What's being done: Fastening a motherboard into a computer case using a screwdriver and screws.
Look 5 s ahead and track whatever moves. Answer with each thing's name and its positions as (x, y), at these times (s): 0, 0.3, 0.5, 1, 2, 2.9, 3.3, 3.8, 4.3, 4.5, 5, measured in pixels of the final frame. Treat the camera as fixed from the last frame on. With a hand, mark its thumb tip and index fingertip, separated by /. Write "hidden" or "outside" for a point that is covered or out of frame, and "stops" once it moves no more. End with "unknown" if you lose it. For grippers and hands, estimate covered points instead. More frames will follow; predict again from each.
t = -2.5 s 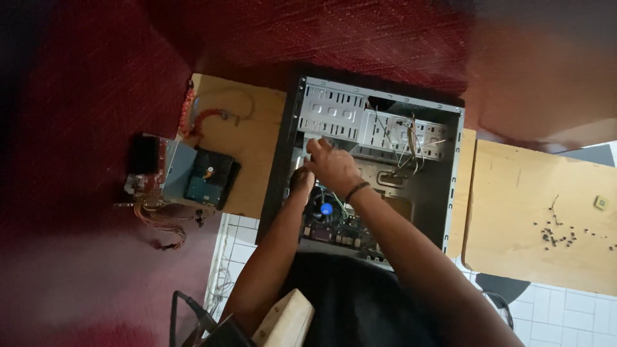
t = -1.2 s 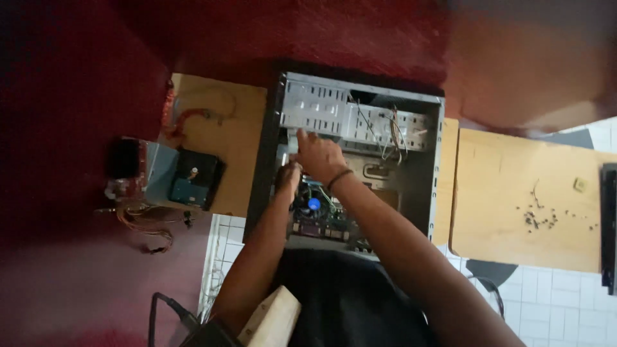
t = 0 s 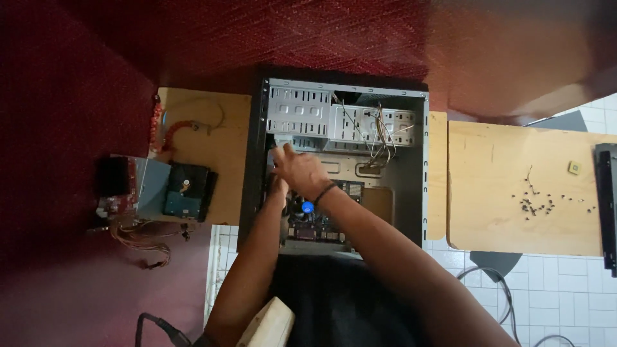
black-handled screwdriver: (281, 164) (285, 162) (285, 161) (285, 164) (284, 160) (297, 163) (304, 159) (308, 159) (339, 160) (359, 161) (401, 181)
left hand: (287, 174)/(290, 183) (272, 163)/(290, 175) (274, 160)/(288, 173) (274, 162)/(288, 175) (283, 158)/(293, 168) (288, 166)/(290, 174) (283, 158)/(294, 177) (282, 160)/(297, 174) (285, 170)/(293, 181) (290, 177)/(296, 186) (294, 184)/(294, 188)
right hand: (277, 168)/(284, 157) (277, 169)/(287, 155) (283, 163)/(287, 154) (285, 167)/(287, 154) (282, 163)/(283, 153) (294, 172)/(293, 154) (298, 166)/(306, 153) (303, 166)/(304, 154) (351, 154)/(353, 144) (379, 153)/(380, 147) (431, 180)/(431, 176)

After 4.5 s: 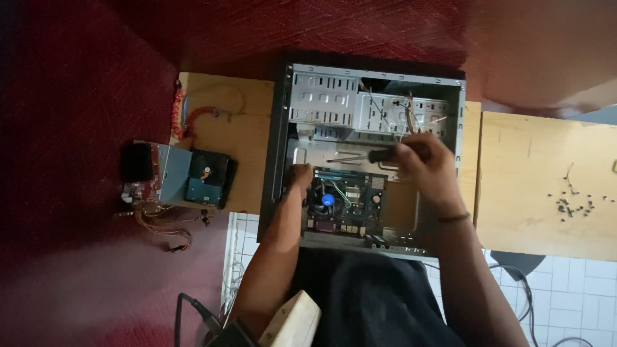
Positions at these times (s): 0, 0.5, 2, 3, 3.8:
black-handled screwdriver: (378, 155) (421, 177) (389, 160) (394, 165) (375, 163)
left hand: (305, 165)/(311, 174) (309, 171)/(308, 176) (303, 180)/(311, 172) (311, 178)/(308, 177) (313, 179)/(304, 172)
right hand: (400, 147)/(402, 141) (455, 178)/(454, 173) (415, 160)/(419, 152) (420, 163)/(425, 158) (403, 161)/(404, 156)

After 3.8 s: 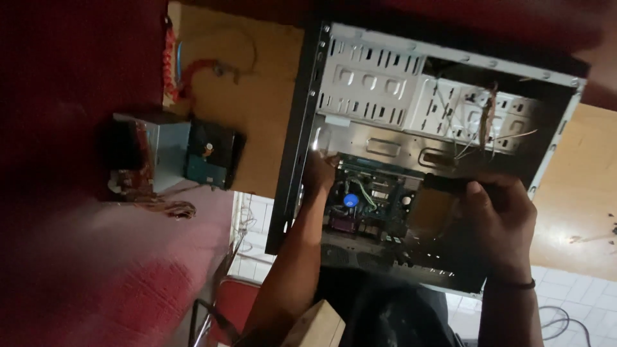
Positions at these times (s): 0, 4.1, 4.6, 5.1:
black-handled screwdriver: (434, 182) hidden hidden (409, 146)
left hand: (335, 160)/(325, 149) (331, 153)/(330, 151) (348, 148)/(341, 159) (350, 151)/(336, 154)

